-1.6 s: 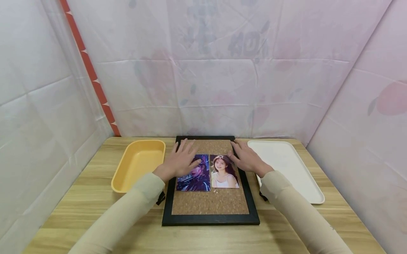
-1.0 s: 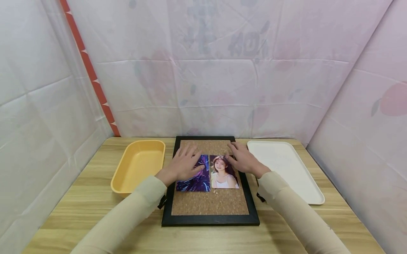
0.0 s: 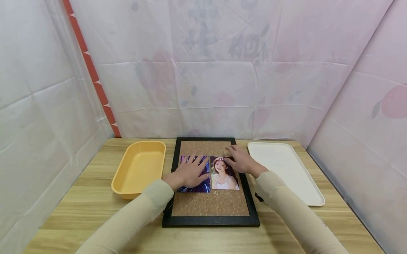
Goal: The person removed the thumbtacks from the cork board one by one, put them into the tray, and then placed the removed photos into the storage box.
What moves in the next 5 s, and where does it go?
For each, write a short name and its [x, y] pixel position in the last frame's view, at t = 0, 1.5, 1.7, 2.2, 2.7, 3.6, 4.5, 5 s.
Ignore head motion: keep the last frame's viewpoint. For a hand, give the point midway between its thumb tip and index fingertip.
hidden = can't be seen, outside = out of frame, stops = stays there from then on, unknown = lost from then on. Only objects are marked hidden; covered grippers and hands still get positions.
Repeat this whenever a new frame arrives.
left hand: [213, 168] [217, 175] [217, 176] [219, 177] stops
right hand: [230, 154] [226, 159] stops

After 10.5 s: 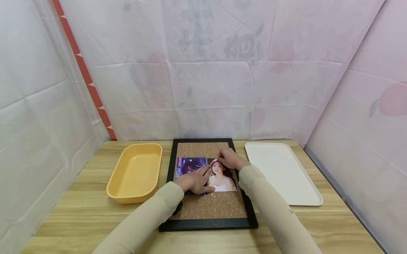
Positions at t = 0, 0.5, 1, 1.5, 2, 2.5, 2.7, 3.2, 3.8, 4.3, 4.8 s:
small metal thumbtack: [218, 159] [217, 159] [218, 159] [218, 159] [220, 158] [220, 157] [221, 157] [222, 157] [225, 156] [227, 155] [230, 156]
right hand: [222, 161] [223, 161] [223, 160] [224, 159] [224, 158] [225, 158] [225, 157] [228, 157] [231, 157] [232, 157] [235, 157]

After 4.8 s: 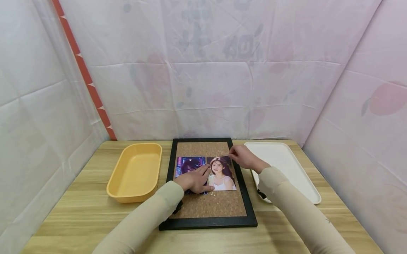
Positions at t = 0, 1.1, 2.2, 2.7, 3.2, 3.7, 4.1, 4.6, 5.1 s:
small metal thumbtack: [229, 155] [233, 156] [239, 156] [242, 157] [244, 157] [247, 157] [250, 158] [253, 159] [257, 159]
right hand: [234, 157] [238, 157] [245, 158] [247, 158] [249, 157] [253, 158] [255, 159] [258, 160] [264, 160]

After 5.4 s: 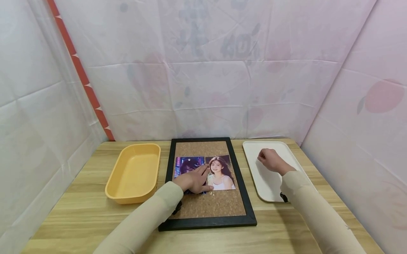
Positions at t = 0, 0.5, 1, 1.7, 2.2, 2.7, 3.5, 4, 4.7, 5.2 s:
right hand: [264, 159] [267, 160] [270, 160] [270, 161] [271, 162] [272, 163] [269, 161] [265, 158] [256, 156] [249, 156]

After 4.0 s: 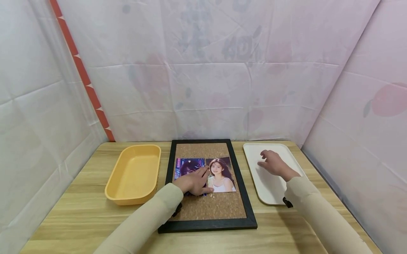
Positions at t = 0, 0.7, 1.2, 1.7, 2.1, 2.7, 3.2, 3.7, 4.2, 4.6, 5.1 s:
right hand: [265, 161] [257, 159] [250, 158] [244, 158] [241, 160] [236, 162] [235, 163] [235, 163] [234, 164] [234, 166] [234, 168]

